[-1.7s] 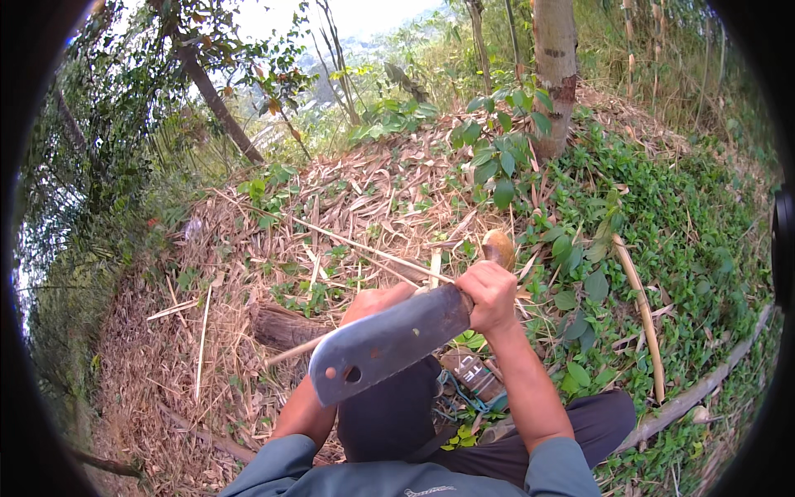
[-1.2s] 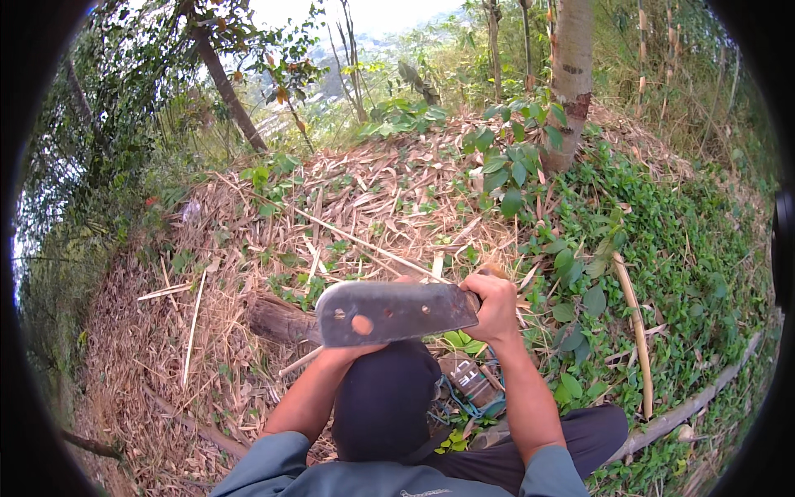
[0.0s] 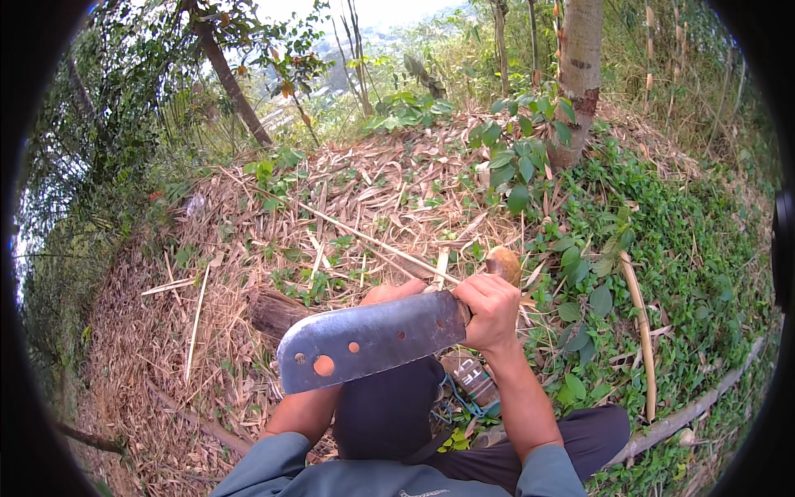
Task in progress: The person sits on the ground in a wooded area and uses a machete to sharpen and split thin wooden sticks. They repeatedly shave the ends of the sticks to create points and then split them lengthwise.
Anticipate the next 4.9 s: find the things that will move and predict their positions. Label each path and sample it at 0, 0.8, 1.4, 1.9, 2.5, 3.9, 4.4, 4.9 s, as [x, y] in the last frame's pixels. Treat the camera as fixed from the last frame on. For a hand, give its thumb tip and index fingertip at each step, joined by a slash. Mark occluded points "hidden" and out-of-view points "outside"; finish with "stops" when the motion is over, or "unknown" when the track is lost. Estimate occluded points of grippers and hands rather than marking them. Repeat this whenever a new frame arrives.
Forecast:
machete with wooden handle: [385, 335] [408, 328] [392, 347] [455, 294] [561, 239] [542, 259] [546, 313] [547, 325]
short thin bamboo stick: hidden [295, 361] [314, 319] [331, 282] [320, 241] hidden hidden hidden
left hand: [427, 325]/[420, 308] [434, 318]/[434, 302] [427, 300]/[425, 282] [296, 232]/[312, 222] [237, 254]/[239, 257] [430, 276]/[434, 268] [419, 283]/[416, 289] [425, 289]/[427, 283]
right hand: [441, 307]/[461, 297] [460, 298]/[476, 293] [446, 308]/[463, 299] [469, 286]/[483, 287] [518, 266]/[514, 274] [552, 295]/[554, 308] [546, 338]/[556, 346] [545, 339]/[556, 350]

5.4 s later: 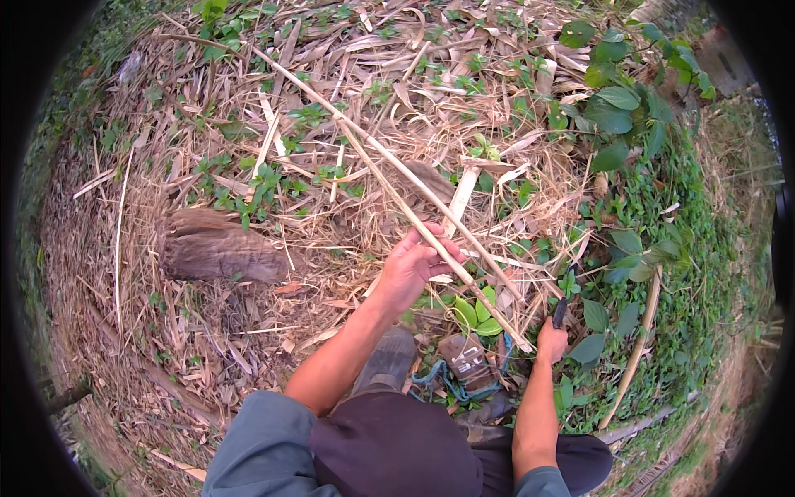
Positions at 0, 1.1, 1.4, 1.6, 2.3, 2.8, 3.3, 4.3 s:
machete with wooden handle: [562, 307] hidden hidden [561, 346] stops
short thin bamboo stick: [435, 241] [400, 234] [423, 223] [431, 251] [423, 270] [442, 360] [453, 397] [445, 364]
left hand: [435, 249]/[441, 229] [438, 259]/[438, 252] [389, 232]/[340, 205] [370, 230]/[357, 202] [369, 264]/[339, 254] [329, 362]/[279, 336] [335, 413]/[278, 396] [346, 439]/[288, 426]
right hand: [551, 318]/[555, 330] [498, 295]/[502, 277] [505, 293]/[519, 300] [514, 295]/[533, 302] [516, 301]/[545, 310] [572, 388]/[613, 392] [583, 424]/[618, 425] [585, 425]/[598, 421]

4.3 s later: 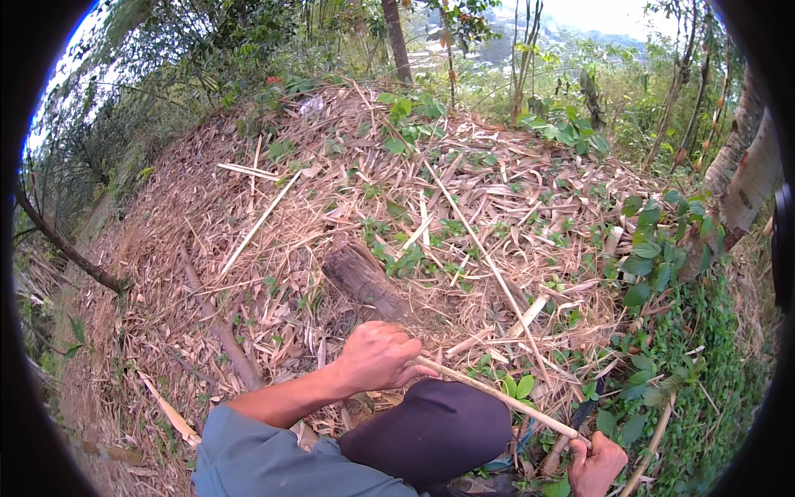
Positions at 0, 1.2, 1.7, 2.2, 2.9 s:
short thin bamboo stick: [491, 391] [680, 346] [659, 372] stops
left hand: [434, 376]/[401, 358] [522, 438]/[534, 424] [516, 455]/[533, 440] [515, 474]/[528, 451] [545, 406]/[546, 394]
right hand: [576, 436]/[587, 449] [651, 413]/[667, 412] [535, 371]/[539, 368] [560, 443]/[567, 450] [550, 444]/[556, 448]

